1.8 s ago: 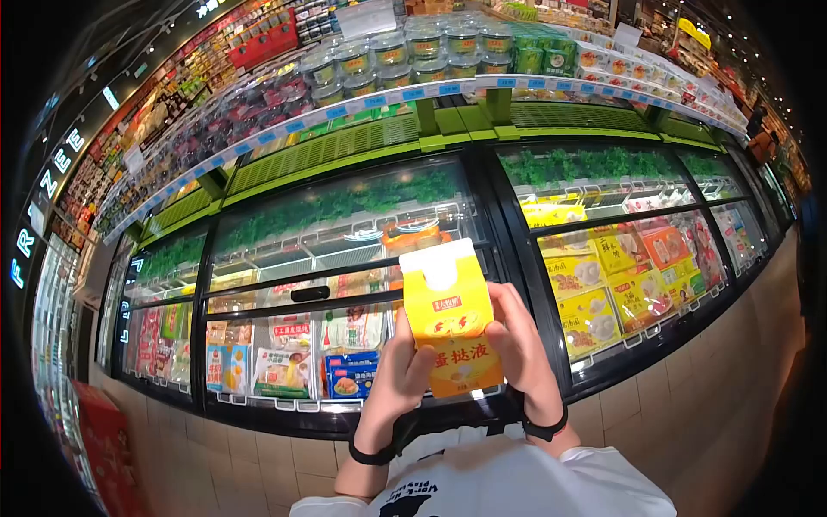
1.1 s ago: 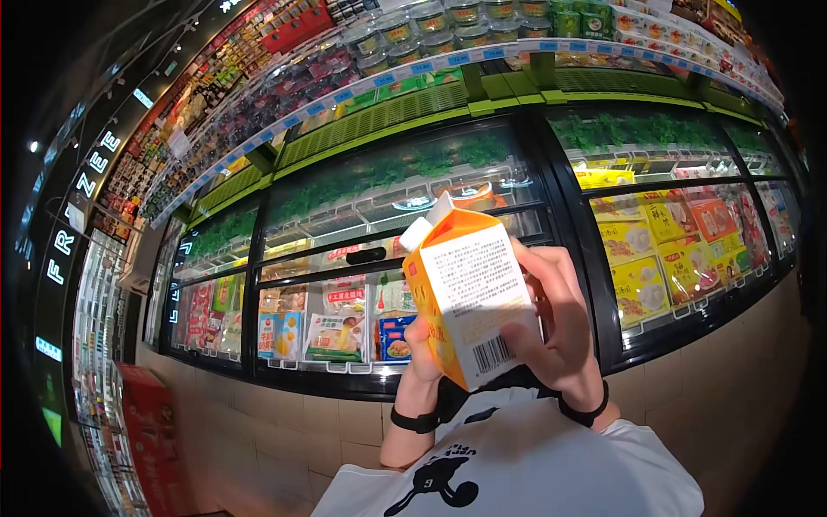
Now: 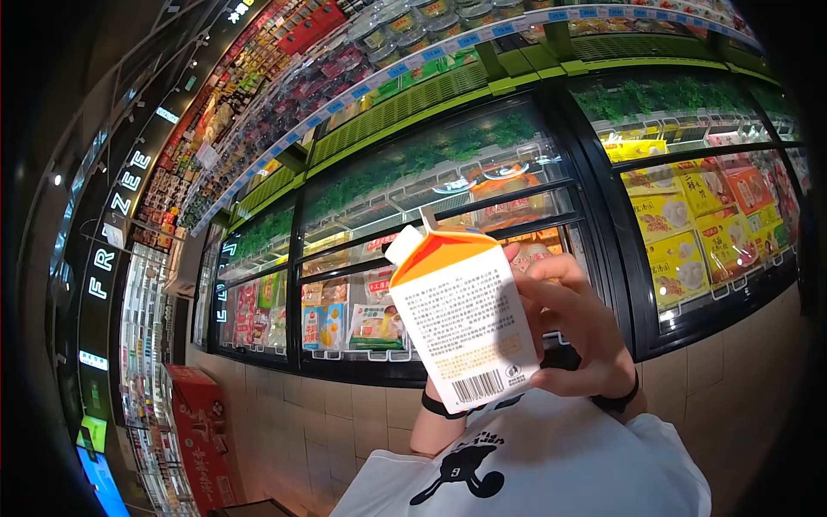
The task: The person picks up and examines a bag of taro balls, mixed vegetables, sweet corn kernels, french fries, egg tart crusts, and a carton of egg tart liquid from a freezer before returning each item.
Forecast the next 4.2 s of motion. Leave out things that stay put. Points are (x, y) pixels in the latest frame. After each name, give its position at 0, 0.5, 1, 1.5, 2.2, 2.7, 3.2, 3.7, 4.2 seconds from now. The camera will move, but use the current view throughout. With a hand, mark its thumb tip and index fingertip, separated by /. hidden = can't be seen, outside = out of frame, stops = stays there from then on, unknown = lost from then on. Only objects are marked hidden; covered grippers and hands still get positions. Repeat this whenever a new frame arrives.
yellow carton of egg tart liquid: (463, 317) (485, 340) (469, 311) (440, 349) (445, 288) (466, 277) (463, 277) (456, 278) (453, 269)
left hand: (437, 300)/(488, 259) (461, 342)/(408, 277) (478, 358)/(414, 266) (372, 370)/(379, 310) (378, 283)/(425, 247) (412, 271)/(463, 243) (420, 291)/(410, 256) (416, 294)/(402, 243) (413, 267)/(419, 230)
right hand: (536, 373)/(517, 276) (501, 378)/(495, 269) (491, 319)/(509, 299) (485, 383)/(466, 267) (439, 375)/(497, 281) (443, 342)/(495, 241) (500, 303)/(523, 209) (475, 336)/(478, 271) (496, 279)/(447, 301)

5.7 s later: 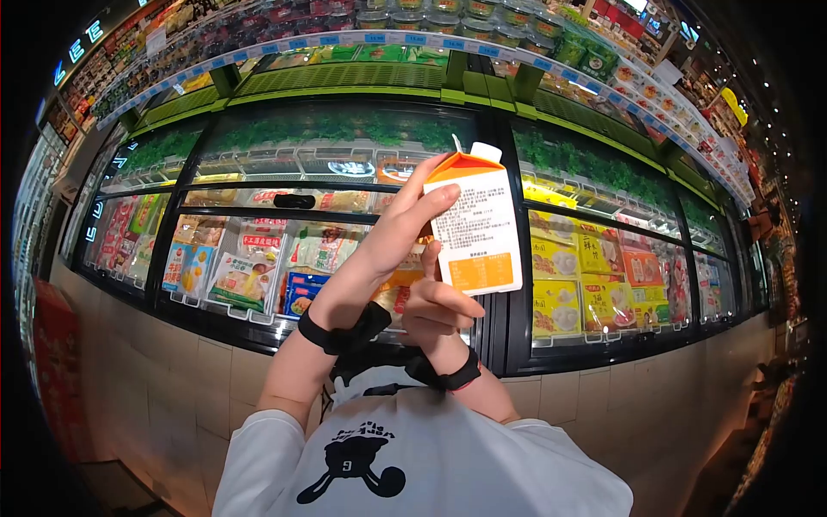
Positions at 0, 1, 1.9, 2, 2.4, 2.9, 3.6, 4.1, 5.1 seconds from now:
yellow carton of egg tart liquid: (474, 225) (474, 245) (380, 263) (377, 264) (387, 271) (374, 246) (406, 215) (407, 216) (437, 245)
left hand: (451, 186)/(456, 159) (452, 278)/(444, 181) (264, 211)/(378, 156) (253, 205)/(378, 158) (270, 216)/(367, 195) (293, 195)/(363, 171) (317, 178)/(365, 149) (339, 175)/(364, 142) (425, 229)/(404, 147)
right hand: (463, 269)/(434, 244) (464, 257)/(408, 225) (409, 327)/(463, 291) (411, 333)/(466, 294) (362, 371)/(474, 295) (351, 353)/(452, 257) (455, 278)/(441, 225) (455, 277)/(438, 223) (510, 260)/(454, 222)

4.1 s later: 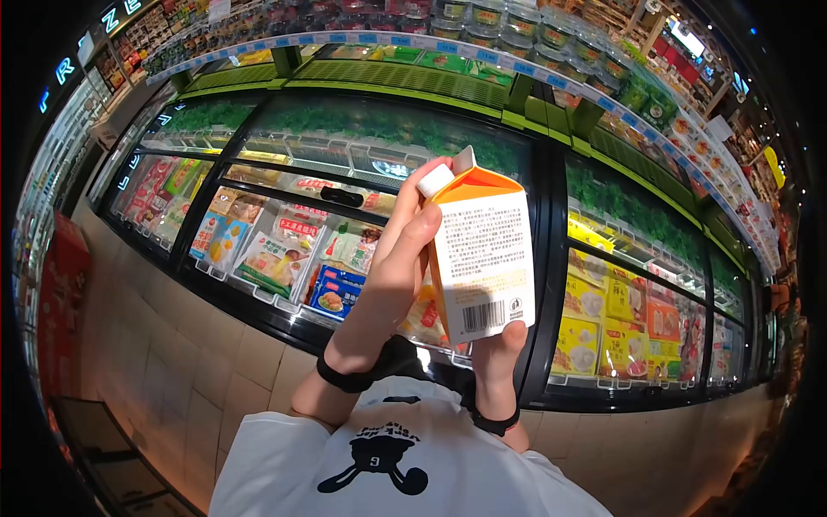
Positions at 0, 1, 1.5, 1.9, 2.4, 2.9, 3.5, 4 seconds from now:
yellow carton of egg tart liquid: (481, 252) (503, 284) (521, 295) (561, 293) (470, 271) (475, 247) (443, 258) (443, 263)
orange bag of egg tart crusts: hidden hidden hidden (458, 225) (442, 244) (441, 251) (414, 264) (413, 267)
left hand: (430, 202)/(451, 167) (503, 273)/(500, 189) (496, 286)/(500, 236) (382, 287)/(379, 260) (433, 274)/(433, 280) (420, 284)/(418, 280) (379, 291)/(377, 289) (381, 295)/(378, 293)
right hand: (517, 321)/(499, 257) (560, 307)/(516, 261) (549, 306)/(510, 266) (589, 316)/(577, 292) (472, 266)/(492, 264) (469, 239)/(488, 231) (435, 262)/(444, 264) (436, 267)/(445, 269)

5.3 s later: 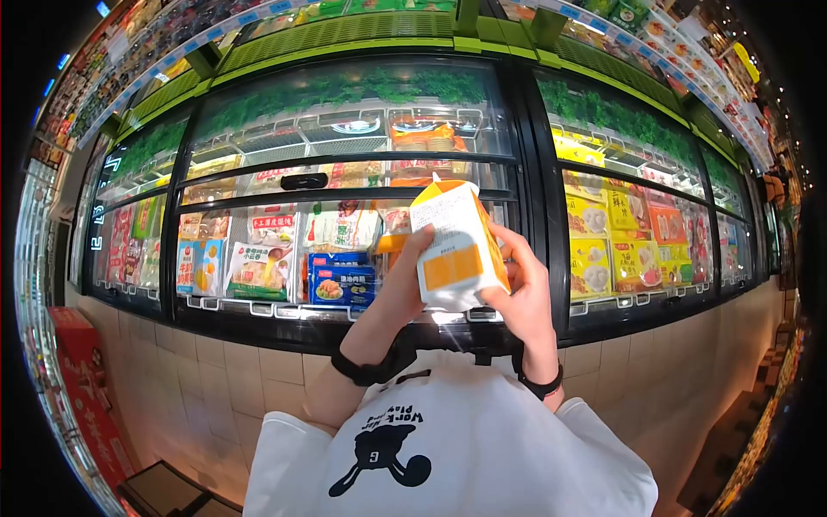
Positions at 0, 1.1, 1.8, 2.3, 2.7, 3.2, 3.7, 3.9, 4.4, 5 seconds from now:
yellow carton of egg tart liquid: (456, 246) (481, 314) (571, 294) (573, 308) (545, 283) (534, 265) (471, 265) (449, 253) (458, 217) (459, 201)
orange bag of egg tart crusts: (398, 227) (398, 227) (398, 227) (398, 227) (398, 227) (398, 227) (398, 227) (415, 178) (407, 149) (406, 180)
left hand: (429, 228)/(457, 224) (433, 317)/(470, 191) (560, 396)/(597, 317) (557, 395)/(599, 327) (534, 321)/(539, 249) (507, 330)/(528, 241) (438, 268)/(425, 253) (403, 221)/(405, 230) (388, 206)/(390, 204) (395, 223)/(398, 230)
right hand: (475, 292)/(492, 229) (459, 371)/(571, 312) (566, 310)/(507, 269) (578, 325)/(514, 275) (574, 306)/(506, 296) (567, 305)/(505, 287) (477, 285)/(481, 273) (457, 257)/(461, 259) (465, 218)/(470, 221) (457, 206)/(471, 194)

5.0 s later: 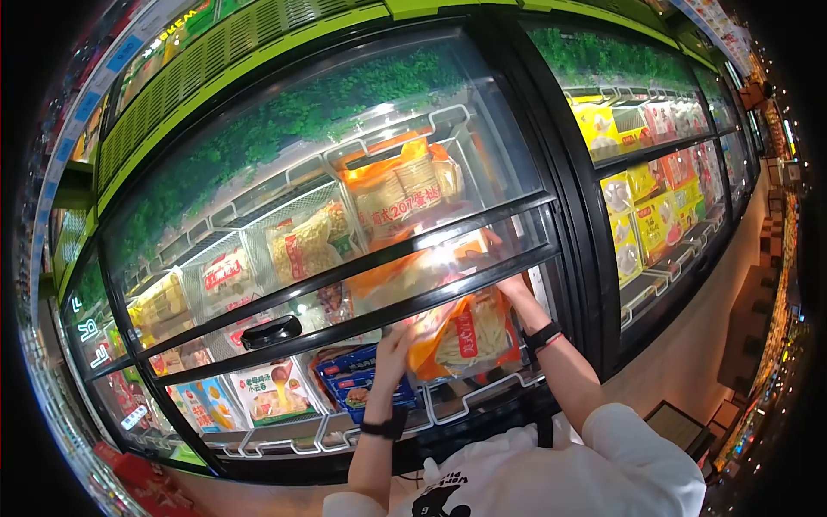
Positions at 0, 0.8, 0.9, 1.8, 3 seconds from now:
yellow carton of egg tart liquid: (473, 253) (443, 260) (443, 260) hidden hidden
orange bag of egg tart crusts: (407, 287) (385, 336) (394, 332) (421, 249) (421, 249)
sliding glass freezer lid: (308, 227) (308, 227) (308, 227) (299, 224) (343, 346)
left hand: (409, 331)/(415, 333) (393, 372)/(386, 386) (401, 364)/(389, 376) (335, 349)/(332, 341) (395, 467)/(374, 462)
right hand: (471, 259)/(483, 232) (456, 286)/(457, 271) (482, 296)/(478, 281) (681, 409)/(663, 418) outside

